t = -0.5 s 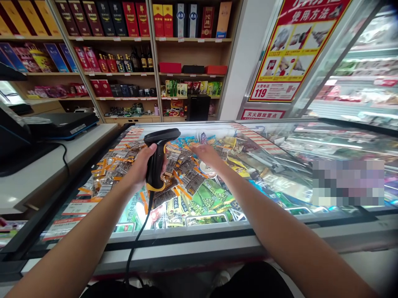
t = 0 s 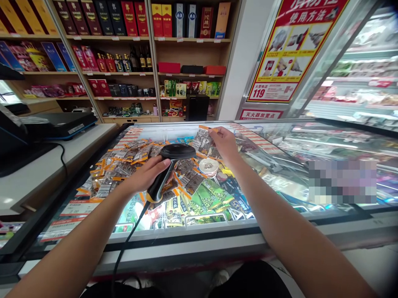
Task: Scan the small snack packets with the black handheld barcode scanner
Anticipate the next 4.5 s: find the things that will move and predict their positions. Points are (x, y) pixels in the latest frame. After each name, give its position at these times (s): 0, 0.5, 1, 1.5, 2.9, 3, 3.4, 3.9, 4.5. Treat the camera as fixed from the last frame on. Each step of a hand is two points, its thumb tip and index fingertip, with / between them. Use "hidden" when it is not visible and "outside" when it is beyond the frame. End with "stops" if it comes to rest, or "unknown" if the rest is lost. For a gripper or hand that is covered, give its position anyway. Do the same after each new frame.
black handheld barcode scanner: (168, 166) (164, 161) (156, 152) (165, 160) (166, 160) stops
orange-edged clear snack packet: (205, 141) (200, 146) (214, 145) hidden hidden hidden hidden hidden hidden
orange-edged clear snack packet: hidden hidden hidden hidden (193, 158) (197, 153) (198, 152) (217, 155) hidden
left hand: (173, 160)/(171, 170) (164, 153)/(172, 163) (153, 140)/(166, 152) (166, 151)/(171, 163) (170, 153)/(168, 166) (171, 154)/(169, 166) (173, 159)/(170, 171) (171, 153)/(169, 166) (172, 155)/(170, 167)
right hand: (209, 131)/(211, 135) (202, 134)/(205, 139) (206, 144)/(209, 141) (195, 143)/(199, 147) (194, 151)/(194, 144) (198, 145)/(195, 139) (197, 146)/(192, 142) (217, 142)/(218, 136) (194, 178)/(187, 160)

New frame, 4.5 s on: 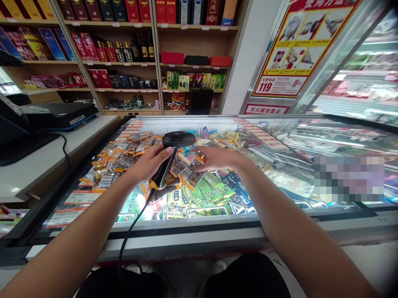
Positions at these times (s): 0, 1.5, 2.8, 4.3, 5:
black handheld barcode scanner: (170, 154) (165, 150) (172, 164) (151, 140) (172, 163)
orange-edged clear snack packet: hidden hidden hidden (171, 161) (205, 136)
left hand: (175, 147)/(173, 159) (169, 141)/(169, 153) (177, 155)/(172, 172) (149, 123)/(164, 141) (177, 154)/(172, 170)
right hand: (197, 171)/(190, 153) (206, 152)/(201, 146) (209, 129)/(211, 133) (177, 155)/(180, 161) (210, 127)/(216, 139)

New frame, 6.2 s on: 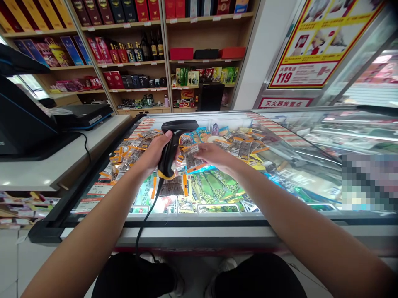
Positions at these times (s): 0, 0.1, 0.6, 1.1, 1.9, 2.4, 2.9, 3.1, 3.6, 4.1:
black handheld barcode scanner: (173, 143) (173, 143) (183, 156) (175, 146) (173, 146) (178, 150) (167, 140) (164, 137) (168, 139) (171, 141)
orange-edged clear snack packet: (193, 159) (201, 149) (214, 130) (222, 146) hidden hidden hidden hidden hidden hidden
orange-edged clear snack packet: (172, 185) (172, 185) (172, 185) (172, 185) (194, 159) (207, 147) (229, 138) hidden hidden hidden
orange-edged clear snack packet: hidden hidden hidden hidden hidden hidden hidden hidden (183, 151) (208, 139)
left hand: (174, 128)/(180, 145) (174, 129)/(181, 146) (186, 145)/(185, 164) (176, 132)/(183, 149) (175, 132)/(176, 154) (179, 138)/(184, 153) (166, 124)/(175, 141) (164, 121)/(172, 138) (168, 120)/(176, 141) (172, 126)/(177, 144)
right hand: (192, 155)/(191, 150) (200, 146)/(198, 142) (212, 133)/(217, 130) (223, 138)/(225, 126) (196, 147)/(195, 149) (209, 135)/(206, 135) (233, 127)/(229, 127) (229, 127)/(229, 121) (190, 148)/(186, 143) (215, 128)/(214, 131)

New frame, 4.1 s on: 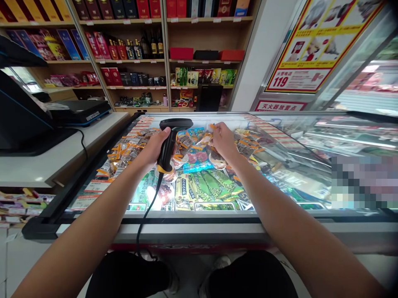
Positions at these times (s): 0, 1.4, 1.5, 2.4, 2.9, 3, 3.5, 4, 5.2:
black handheld barcode scanner: (170, 139) (179, 149) (174, 142) (176, 144) (185, 154) (186, 154) (167, 135) (182, 149) (198, 152)
orange-edged clear snack packet: (206, 138) (224, 150) (229, 148) hidden hidden hidden hidden hidden hidden
left hand: (172, 124)/(176, 142) (181, 133)/(188, 150) (174, 125)/(183, 143) (177, 125)/(186, 146) (188, 140)/(190, 159) (188, 142)/(190, 159) (166, 118)/(177, 135) (185, 135)/(189, 151) (202, 141)/(200, 157)
right hand: (213, 128)/(212, 130) (215, 133)/(225, 139) (222, 134)/(231, 138) (215, 131)/(218, 133) (209, 140)/(218, 139) (208, 139)/(218, 139) (208, 135)/(207, 134) (186, 149)/(191, 141) unknown

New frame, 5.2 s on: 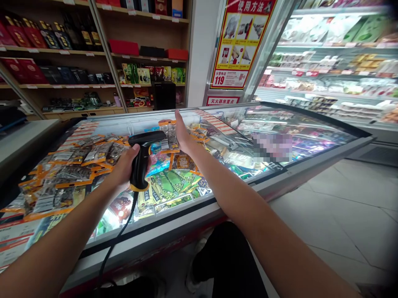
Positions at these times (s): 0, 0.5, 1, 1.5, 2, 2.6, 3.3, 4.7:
black handheld barcode scanner: (143, 155) (140, 154) (128, 146) (94, 134) (98, 135) (126, 152) (96, 133) (96, 135)
orange-edged clear snack packet: hidden hidden hidden hidden (134, 147) (166, 146) hidden hidden
orange-edged clear snack packet: hidden hidden hidden hidden hidden hidden (135, 161) (168, 141)
left hand: (143, 143)/(149, 159) (136, 140)/(146, 157) (122, 129)/(137, 146) (78, 111)/(100, 128) (86, 113)/(107, 131) (126, 134)/(137, 155) (79, 109)/(112, 130) (84, 112)/(107, 131)

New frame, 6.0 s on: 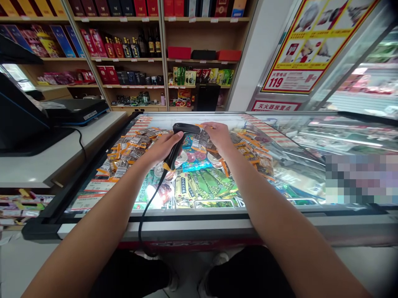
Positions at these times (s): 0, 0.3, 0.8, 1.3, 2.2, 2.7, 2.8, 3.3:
black handheld barcode scanner: (178, 141) (177, 139) (159, 125) (162, 124) (166, 131) (161, 127) (154, 123) (153, 123)
orange-edged clear snack packet: (205, 138) (205, 137) (206, 154) hidden hidden hidden hidden hidden
orange-edged clear snack packet: hidden hidden hidden (173, 138) (194, 127) (200, 139) hidden hidden
left hand: (183, 131)/(183, 145) (181, 128)/(181, 141) (157, 107)/(167, 121) (159, 108)/(168, 124) (167, 114)/(172, 133) (159, 108)/(167, 127) (149, 103)/(160, 122) (147, 102)/(162, 119)
right hand: (204, 126)/(200, 126) (207, 126)/(202, 127) (165, 149)/(171, 150) (172, 140)/(175, 139) (198, 126)/(200, 126) (202, 133)/(208, 128) (200, 137)/(206, 130) (166, 152)/(173, 140)

